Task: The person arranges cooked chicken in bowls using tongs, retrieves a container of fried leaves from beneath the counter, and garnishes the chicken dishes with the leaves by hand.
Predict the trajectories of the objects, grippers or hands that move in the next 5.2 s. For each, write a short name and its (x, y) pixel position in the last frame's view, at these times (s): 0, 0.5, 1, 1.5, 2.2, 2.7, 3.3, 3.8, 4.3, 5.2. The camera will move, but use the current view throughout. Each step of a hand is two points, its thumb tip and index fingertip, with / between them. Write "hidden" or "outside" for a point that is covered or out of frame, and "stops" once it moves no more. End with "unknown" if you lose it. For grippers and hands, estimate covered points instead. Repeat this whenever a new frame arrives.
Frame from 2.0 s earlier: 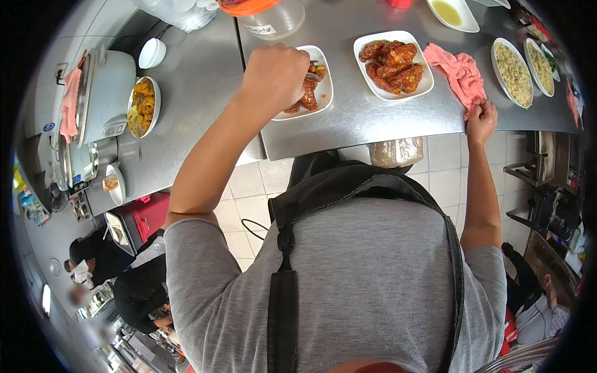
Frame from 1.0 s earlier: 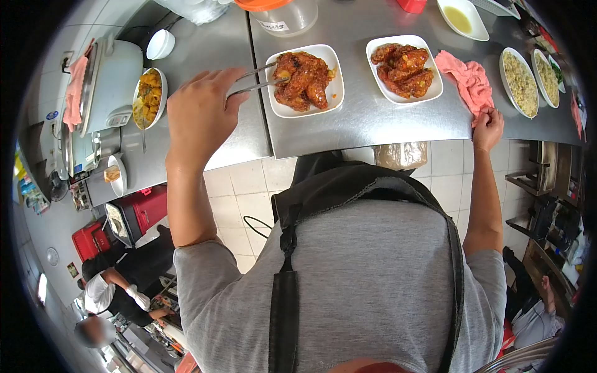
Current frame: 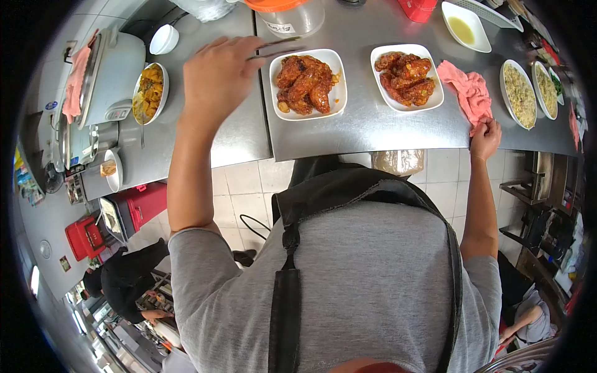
metal tongs: (271, 48) (269, 74) (462, 37) (458, 26) stops
pink cloth: (468, 91) (468, 91) (468, 91) (467, 100) (456, 113) (469, 126) stops
left hand: (255, 60)/(252, 45) (265, 85)/(253, 68) (464, 46)/(458, 35) (476, 117)/(481, 97) (382, 187)/(381, 182) (313, 284)/(314, 281) (345, 300)/(345, 299) (350, 258)/(349, 255) (371, 244)/(371, 242) (360, 226)/(367, 216)
right hand: (485, 123)/(483, 121) (486, 125)/(485, 123) (486, 125)/(486, 124) (487, 130)/(490, 120) (490, 115)/(494, 114) (387, 203)/(374, 197) (364, 87)/(363, 84) (365, 107)/(372, 97) (396, 94)/(393, 96) (369, 132)/(367, 125)

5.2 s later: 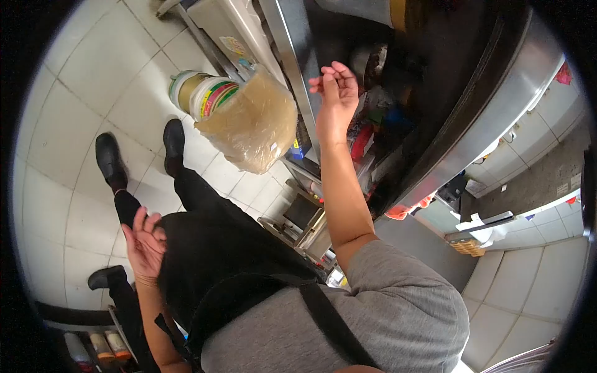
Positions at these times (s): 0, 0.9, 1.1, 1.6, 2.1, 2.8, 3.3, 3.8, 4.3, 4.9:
clear plastic container of fried leaves: hidden hidden hidden hidden hidden (431, 60) (347, 103) (490, 341) (499, 321) (518, 287)
round orange lid: hidden hidden hidden hidden hidden (451, 88) (376, 150) (506, 286) (529, 301) (541, 292)
left hand: (123, 225)/(145, 207) (170, 219)/(190, 213) (172, 215)/(193, 211) (177, 219)/(197, 215) (179, 222)/(195, 219) (175, 218)/(194, 215) (171, 223)/(187, 213) unknown
right hand: (330, 74)/(335, 64) (394, 100)/(394, 98) (399, 95)/(401, 96) (400, 91)/(408, 92) (412, 13)/(431, 14) (430, 88)/(436, 86) (363, 145)/(372, 138) (484, 314)/(489, 300) (481, 296)/(508, 275) (506, 284)/(516, 243)

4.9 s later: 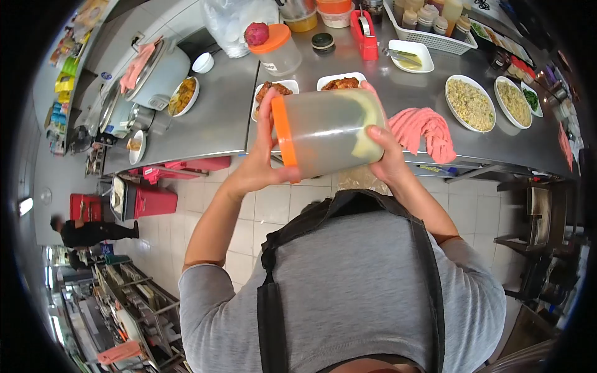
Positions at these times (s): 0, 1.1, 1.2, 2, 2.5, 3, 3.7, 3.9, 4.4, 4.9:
clear plastic container of fried leaves: (334, 132) (340, 91) (347, 78) (367, 82) (389, 78) (415, 89) (415, 89) (412, 88) (366, 75) (316, 62)
round orange lid: (284, 137) (208, 112) (214, 121) (209, 115) stops
handful of fried green leaves: hidden hidden hidden hidden (388, 60) (342, 64) (344, 86) (343, 82) (323, 80) (299, 79)
left hand: (312, 185)/(283, 93) (190, 106)/(187, 101) (198, 117)/(197, 115) (334, 104)/(369, 91) (383, 69)/(395, 64) (343, 67)/(352, 63) (345, 82)/(353, 76) (345, 71)/(353, 67) (359, 92)/(380, 80) (293, 49)/(301, 41)
right hand: (372, 126)/(360, 87) (368, 102)/(352, 83) (373, 100)/(353, 77) (408, 99)/(387, 78) (424, 95)/(403, 75) (449, 111)/(434, 93) (450, 112)/(434, 95) (447, 111)/(431, 94) (413, 85)/(389, 70) (352, 64)/(333, 55)

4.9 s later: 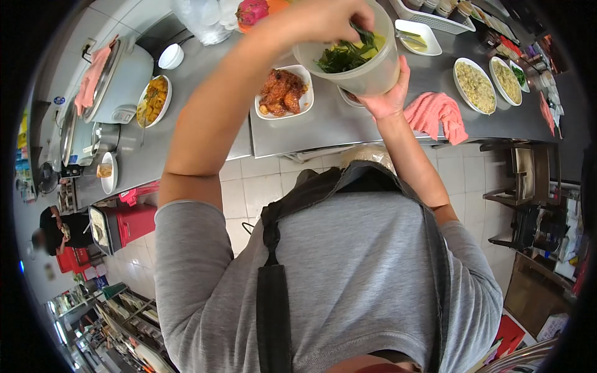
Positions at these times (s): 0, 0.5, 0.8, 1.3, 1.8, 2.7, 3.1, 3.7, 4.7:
clear plastic container of fried leaves: (353, 48) (375, 51) (382, 54) (402, 54) (446, 70) (498, 147) (496, 133) (512, 172) (506, 159)
handful of fried green leaves: (360, 34) (278, 68) (280, 76) (275, 85) (276, 80) stops
left hand: (354, 35)/(363, 26) (277, 75)/(284, 67) (278, 77)/(284, 68) (273, 72)/(279, 66) (253, 69)/(258, 67) (299, 55)/(301, 54) (302, 64)/(308, 61) (336, 77)/(337, 74) (395, 71)/(393, 65)
right hand: (404, 56)/(370, 41) (421, 70)/(392, 51) (428, 74)/(398, 54) (436, 77)/(407, 54) (466, 102)/(441, 70) (509, 169)/(498, 138) (505, 158)/(499, 128) (516, 199)/(514, 167) (514, 182)/(504, 157)

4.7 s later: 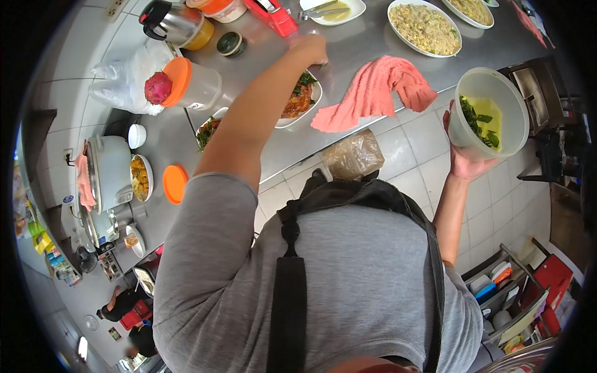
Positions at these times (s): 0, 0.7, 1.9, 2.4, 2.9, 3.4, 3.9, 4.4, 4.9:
clear plastic container of fried leaves: (488, 114) (484, 101) (328, 84) (312, 92) (307, 97) (278, 105) (245, 124) (236, 156) (227, 162)
round orange lid: (175, 184) (175, 184) (175, 184) (175, 184) (175, 184) (174, 182) (161, 194) (216, 171) (208, 170)
left hand: (319, 59)/(316, 52) (301, 57)/(297, 51) (176, 152)/(174, 147) (204, 160)/(200, 158) (198, 152)/(195, 150) (193, 179)/(172, 174) (155, 199)/(158, 196) (185, 167)/(197, 151) (173, 162)/(176, 113)
right hand: (506, 146)/(487, 110) (504, 137)/(484, 99) (388, 89)/(351, 71) (387, 107)/(345, 79) (384, 106)/(347, 76) (345, 95)/(312, 87) (322, 93)/(279, 94) (288, 119)/(263, 115) (288, 137)/(278, 82)

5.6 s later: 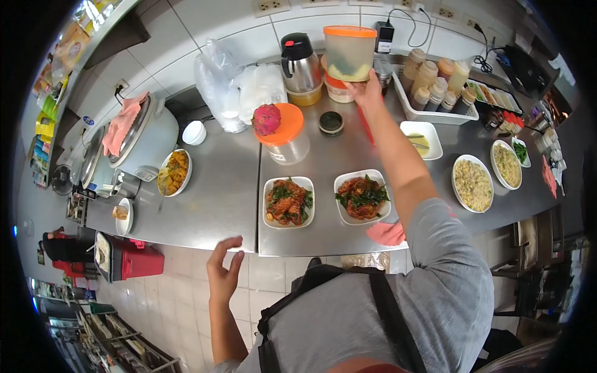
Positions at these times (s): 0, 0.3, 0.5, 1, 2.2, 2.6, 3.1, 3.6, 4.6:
pink cloth: (387, 233) (387, 233) (387, 233) (411, 230) (144, 311) (213, 261) (193, 248) (215, 275) (224, 238)
left hand: (242, 253)/(239, 241) (238, 260)/(237, 249) (240, 253)/(240, 243) (343, 260)/(351, 252) (151, 285)/(157, 269) (216, 249)/(214, 245) (212, 245)/(210, 242) (237, 266)/(239, 259) (248, 231)/(256, 225)
right hand: (372, 67)/(357, 60) (359, 63)/(365, 64) (364, 78)/(364, 72) (413, 238)/(416, 237) (311, 225)/(314, 209) (310, 217)/(316, 204) (263, 270)/(257, 264) (258, 262)/(252, 253) (294, 213)/(295, 209)

